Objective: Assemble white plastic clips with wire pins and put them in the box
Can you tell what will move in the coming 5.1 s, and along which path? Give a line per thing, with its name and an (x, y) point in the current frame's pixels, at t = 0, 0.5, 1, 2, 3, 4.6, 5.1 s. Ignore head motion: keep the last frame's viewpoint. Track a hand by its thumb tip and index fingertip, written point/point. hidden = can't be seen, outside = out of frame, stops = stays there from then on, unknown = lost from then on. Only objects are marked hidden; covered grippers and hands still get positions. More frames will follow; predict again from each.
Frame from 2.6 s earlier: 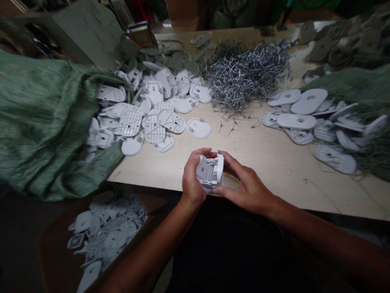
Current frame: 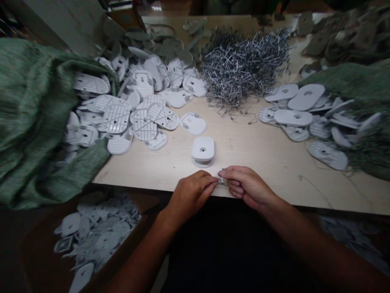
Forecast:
bent wire spring pin: (221, 181) (207, 174) (203, 174) (201, 169) (208, 164) hidden hidden
left hand: (216, 185)/(223, 182) (203, 176)/(202, 178) (200, 173)/(198, 175) (196, 167)/(191, 150) (198, 160)/(204, 150) unknown
right hand: (219, 174)/(225, 179) (219, 175)/(220, 173) (206, 173)/(206, 175) (206, 167)/(208, 168) (217, 161)/(221, 151) unknown

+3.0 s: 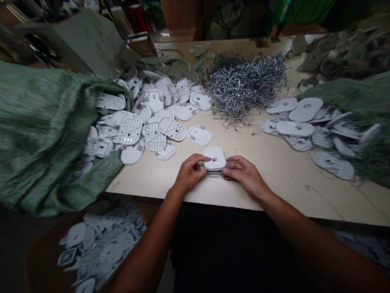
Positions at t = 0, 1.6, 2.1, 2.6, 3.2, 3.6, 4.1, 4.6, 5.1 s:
white ribbed plastic clip half: (200, 135) (200, 135) (200, 135) (200, 135) (200, 135) (200, 135) (202, 136) (194, 152) (194, 152)

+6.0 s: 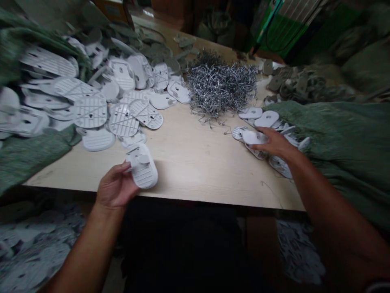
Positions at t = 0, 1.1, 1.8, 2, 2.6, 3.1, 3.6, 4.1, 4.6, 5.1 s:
white ribbed plastic clip half: (141, 165) (162, 180) (160, 167) (164, 167) (167, 168) (167, 172) (171, 177) (168, 170) (173, 164) (179, 161)
white smooth plastic clip half: (254, 138) (217, 150) (200, 155) (200, 155) (189, 166) (185, 170) (185, 175) (181, 168) (171, 152) (181, 151)
bent wire spring pin: hidden hidden hidden hidden (226, 132) (226, 132) (226, 132) (226, 132) (227, 136) (215, 143)
left hand: (133, 163)/(135, 153) (148, 160)/(175, 152) (147, 146)/(165, 142) (152, 146)/(169, 144) (160, 151)/(172, 146) (151, 148)/(175, 148) (162, 160)/(174, 157) (169, 161)/(173, 149) (162, 154)/(157, 141) (177, 164)/(170, 145)
right hand: (251, 147)/(255, 128) (223, 152)/(218, 136) (197, 170)/(202, 140) (195, 168)/(202, 141) (184, 180)/(187, 151) (178, 195)/(188, 152) (176, 202)/(187, 154) (178, 194)/(179, 148) (225, 134)/(227, 127) (216, 145)/(218, 153)

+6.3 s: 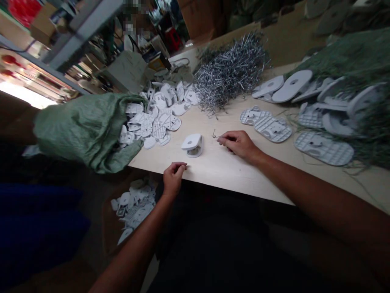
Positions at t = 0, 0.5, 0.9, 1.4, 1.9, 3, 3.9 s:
white ribbed plastic clip half: (194, 151) (194, 151) (194, 151) (194, 151) (194, 151) (192, 153) (202, 159)
white smooth plastic clip half: (191, 142) (191, 142) (191, 142) (191, 142) (191, 142) (191, 143) (200, 148)
bent wire spring pin: (216, 136) (211, 141) (185, 174) (179, 168) (184, 161) (184, 160) (194, 163)
left hand: (184, 166)/(186, 165) (185, 168)/(189, 166) (183, 171)/(189, 167) (176, 164)/(183, 164) (184, 160)/(187, 160) (183, 154)/(183, 141) (190, 158)/(193, 152)
right hand: (218, 140)/(219, 144) (214, 143)/(220, 145) (189, 163)/(196, 167) (182, 163)/(188, 164) (186, 160)/(193, 160) (191, 155)/(195, 154) (201, 159)/(204, 149)

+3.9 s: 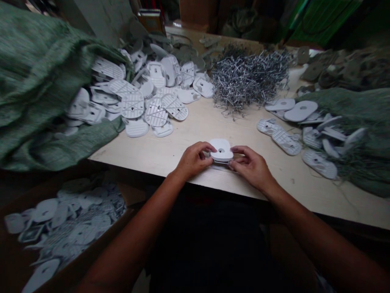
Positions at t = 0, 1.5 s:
left hand: (210, 160)/(215, 153) (127, 217)/(126, 218)

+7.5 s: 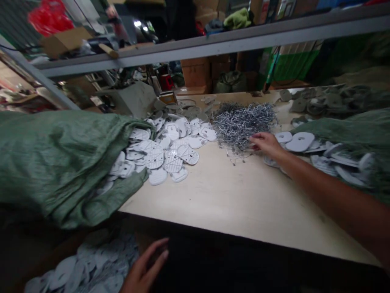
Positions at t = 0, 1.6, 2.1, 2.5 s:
white ribbed plastic clip half: hidden hidden (127, 157) (158, 159)
right hand: (249, 137)/(251, 137) (245, 186)/(243, 180) stops

